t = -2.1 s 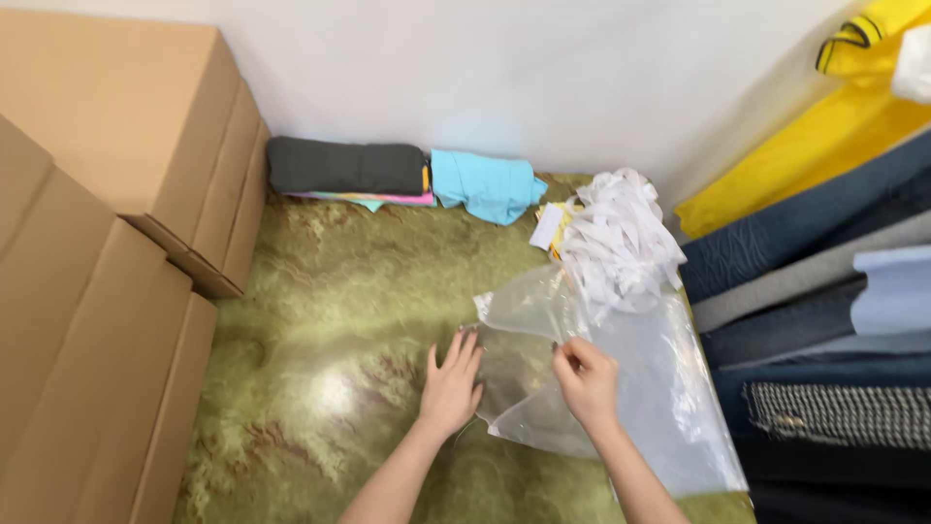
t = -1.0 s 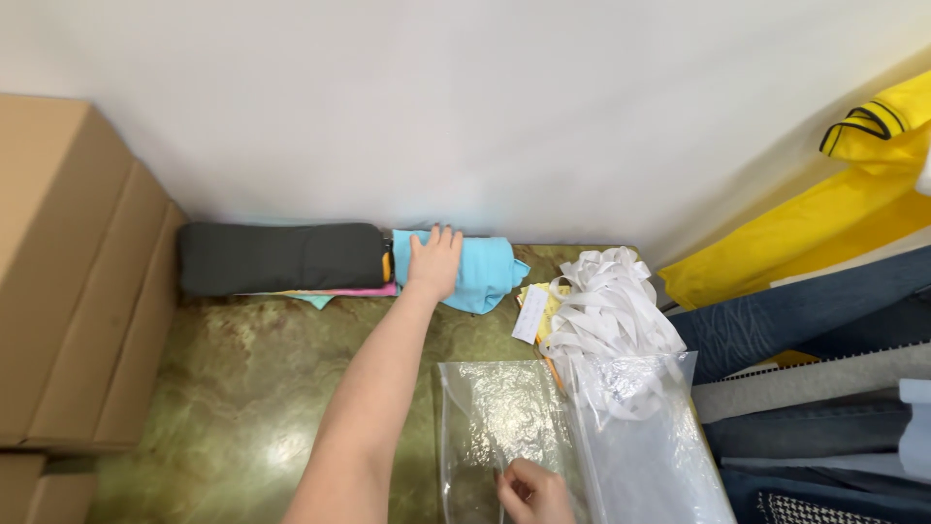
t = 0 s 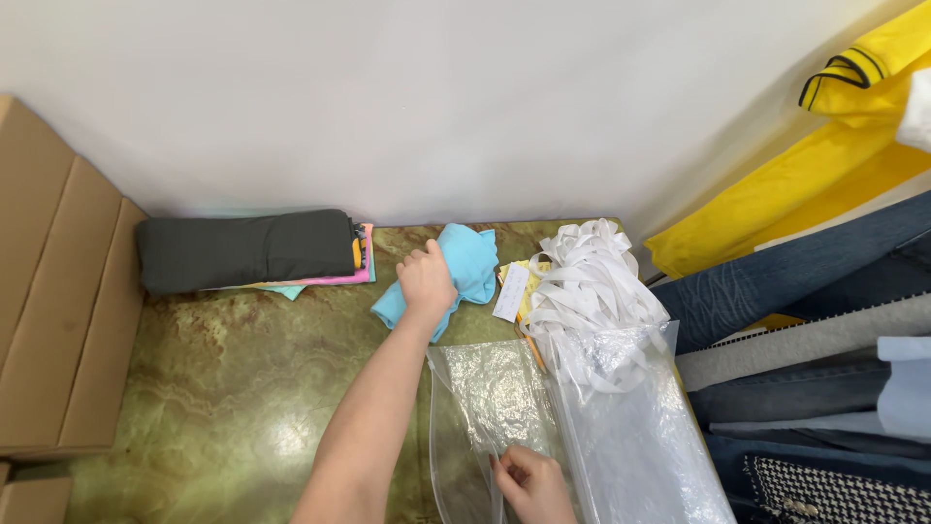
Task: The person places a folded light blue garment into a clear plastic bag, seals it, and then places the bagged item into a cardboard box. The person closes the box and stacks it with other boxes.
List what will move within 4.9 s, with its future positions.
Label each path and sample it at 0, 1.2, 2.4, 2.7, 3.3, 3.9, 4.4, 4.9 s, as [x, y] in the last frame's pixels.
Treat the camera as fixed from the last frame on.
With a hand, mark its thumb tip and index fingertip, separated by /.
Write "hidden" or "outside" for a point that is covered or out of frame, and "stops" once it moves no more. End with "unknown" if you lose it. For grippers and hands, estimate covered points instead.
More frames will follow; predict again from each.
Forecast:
folded light blue garment: [439, 281] outside outside outside outside outside outside outside
clear plastic zip bag: [502, 437] [479, 517] [493, 514] [494, 514] outside outside [486, 523] [480, 521]
left hand: [444, 289]/[432, 258] outside [373, 422]/[368, 430] [376, 418]/[370, 424] outside/[410, 504] outside outside outside
right hand: [497, 464]/[508, 482] [465, 516]/outside outside outside outside outside outside outside

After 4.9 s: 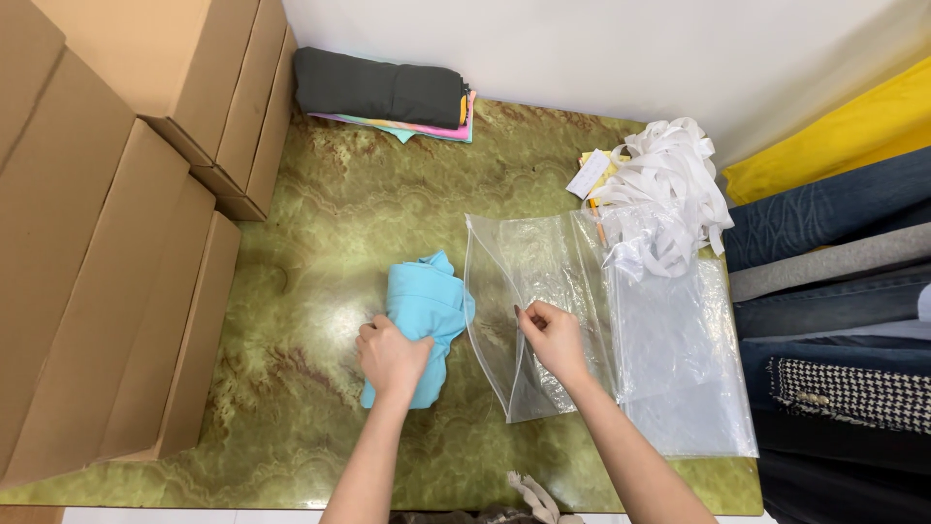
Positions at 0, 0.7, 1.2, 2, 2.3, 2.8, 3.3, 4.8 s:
folded light blue garment: [422, 329] [438, 328] [477, 328] [590, 288] [657, 298] [643, 299] stops
clear plastic zip bag: [544, 313] [548, 313] [544, 314] [530, 330] [545, 329] [553, 336] [556, 338] [549, 299]
left hand: [433, 340]/[389, 333] [434, 339]/[396, 316] [482, 325]/[472, 287] [590, 272]/[580, 274] [653, 302]/[615, 276] [491, 310]/[494, 319] [447, 250]/[444, 253] [434, 394]/[442, 411]
right hand: [523, 316]/[525, 327] [520, 318]/[522, 328] [520, 316]/[522, 326] [500, 348]/[499, 361] [503, 352]/[514, 372] [492, 356]/[501, 369] [477, 322]/[478, 329] [445, 176]/[458, 182]

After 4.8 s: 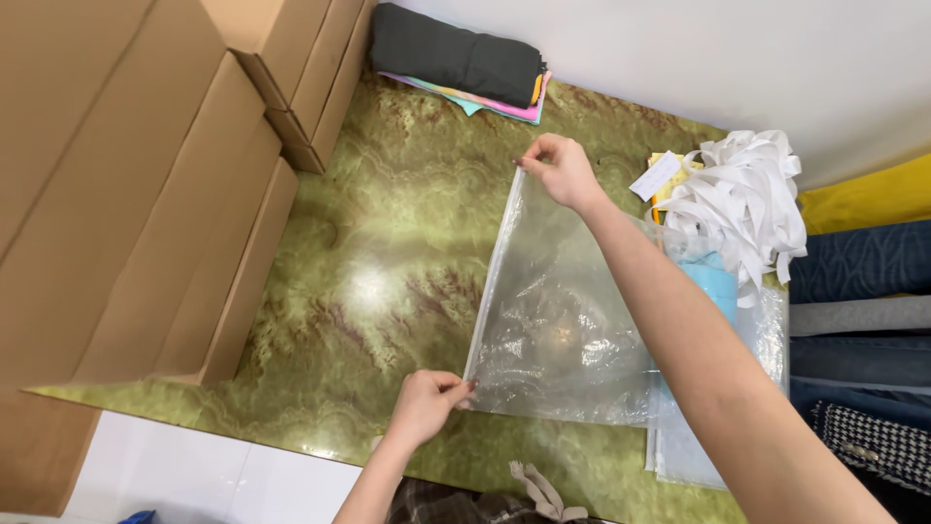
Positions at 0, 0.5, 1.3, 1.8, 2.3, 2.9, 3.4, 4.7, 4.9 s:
clear plastic zip bag: [596, 306] [588, 315] [582, 331] [573, 328] stops
left hand: [471, 382]/[476, 401] [476, 361]/[480, 369] [484, 346]/[471, 372] [559, 307]/[556, 260] [609, 280]/[610, 241] [599, 281]/[611, 240] [599, 278]/[610, 240] [541, 337]/[536, 294] [558, 269]/[545, 232]
right hand: [517, 160]/[529, 168] [583, 238]/[602, 210] [588, 339]/[615, 307] [586, 332]/[610, 302] [589, 329]/[612, 298] [601, 275]/[624, 241] [599, 272]/[617, 242] [580, 364]/[602, 332] [583, 364]/[606, 330]

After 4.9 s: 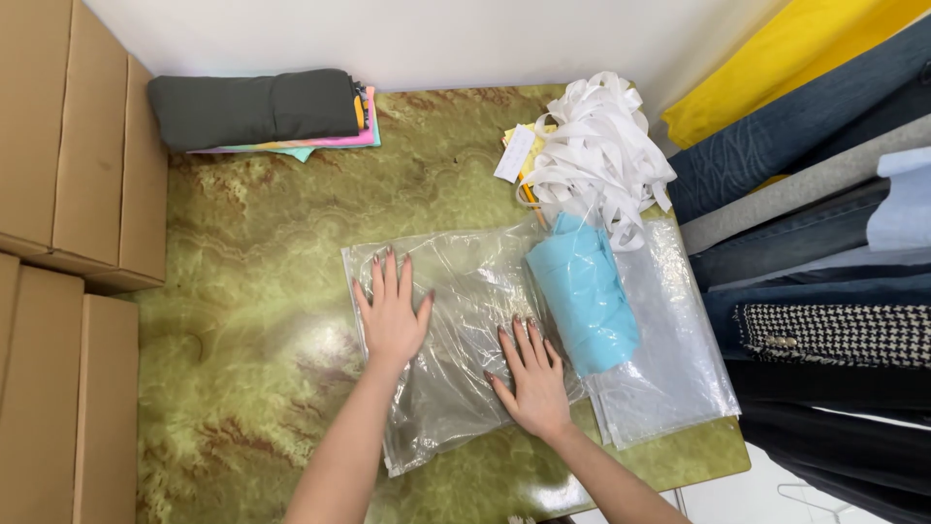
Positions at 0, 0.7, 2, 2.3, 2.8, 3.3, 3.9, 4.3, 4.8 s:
folded light blue garment: [583, 295] [583, 295] [583, 295] [583, 295] [583, 295] [577, 291] [560, 308] [557, 310] [561, 304]
clear plastic zip bag: [486, 335] [482, 328] [595, 308] [613, 320] [602, 311] [582, 308] [573, 313] [561, 315] [560, 315]
left hand: [433, 290]/[408, 257] [402, 358]/[363, 337] [707, 315]/[690, 314] [659, 280]/[656, 271] [570, 214]/[572, 214] [530, 222]/[522, 234] [475, 310]/[478, 324] [472, 323]/[450, 312] [579, 309]/[569, 273]
right hand: [491, 375]/[502, 332] [494, 373]/[504, 332] [761, 339]/[744, 325] [685, 346]/[720, 310] [728, 403]/[705, 433] [615, 401]/[616, 414] [683, 392]/[685, 396] [665, 372]/[686, 371] [596, 308]/[613, 283]

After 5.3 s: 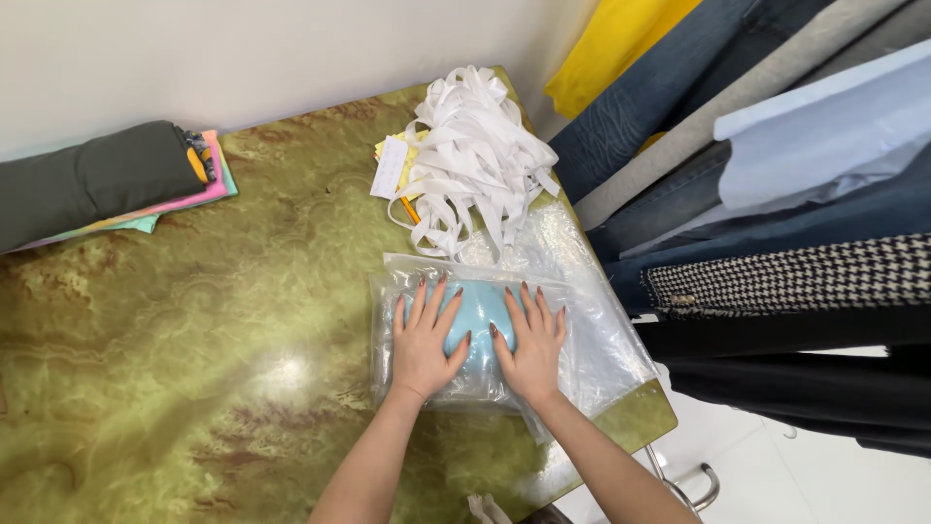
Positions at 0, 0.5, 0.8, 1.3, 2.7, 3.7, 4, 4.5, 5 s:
folded light blue garment: [477, 320] [477, 320] [477, 320] [477, 320] [468, 322] [547, 299] [542, 282] stops
clear plastic zip bag: [474, 335] [474, 335] [474, 335] [474, 335] [470, 325] [551, 298] [541, 265] stops
left hand: [469, 333]/[460, 294] [464, 331]/[455, 293] [464, 329]/[454, 293] [463, 333]/[451, 294] [391, 318]/[385, 322] [507, 360]/[465, 332] [542, 375]/[516, 331] [426, 427]/[382, 402] [216, 496]/[146, 484]
right hand: [492, 328]/[506, 296] [489, 327]/[499, 296] [489, 325]/[499, 297] [492, 325]/[499, 296] [557, 325]/[557, 328] [582, 296]/[614, 263] [557, 311]/[576, 278] [473, 330]/[491, 284] [137, 404]/[145, 374]

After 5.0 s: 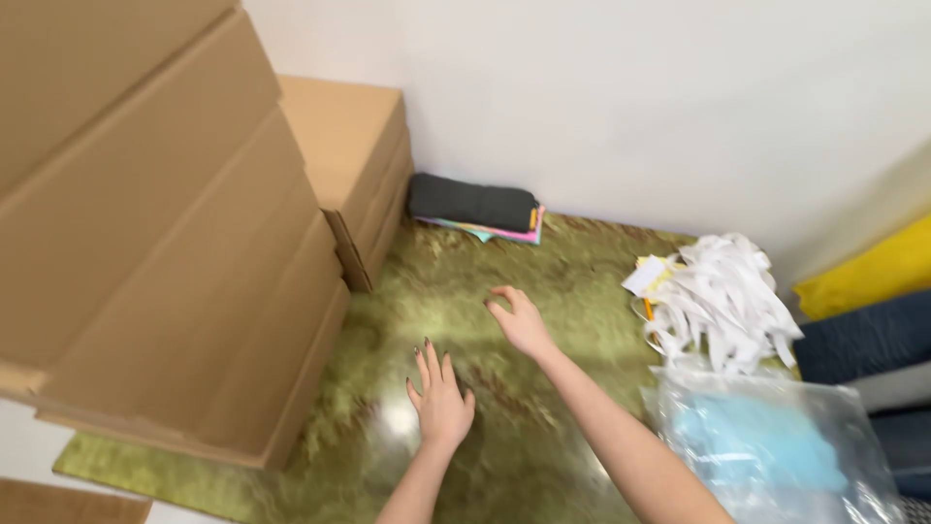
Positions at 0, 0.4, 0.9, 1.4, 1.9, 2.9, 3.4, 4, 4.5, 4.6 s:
flat brown cardboard box: [332, 146] [332, 146] [342, 136] [342, 138] [348, 140] [352, 143] [349, 144] [348, 145] [353, 133] [360, 135]
left hand: [468, 393]/[446, 356] [430, 357]/[409, 331] [431, 353]/[406, 324] [429, 349]/[406, 322] [428, 350]/[405, 322] stops
right hand: [489, 304]/[492, 295] [376, 186]/[385, 179] [346, 161]/[366, 154] [349, 164]/[361, 176] [361, 167]/[364, 179] [365, 163]/[379, 168] [356, 158]/[382, 150] [361, 163]/[372, 180] [386, 148]/[391, 173] [399, 149]/[407, 178]

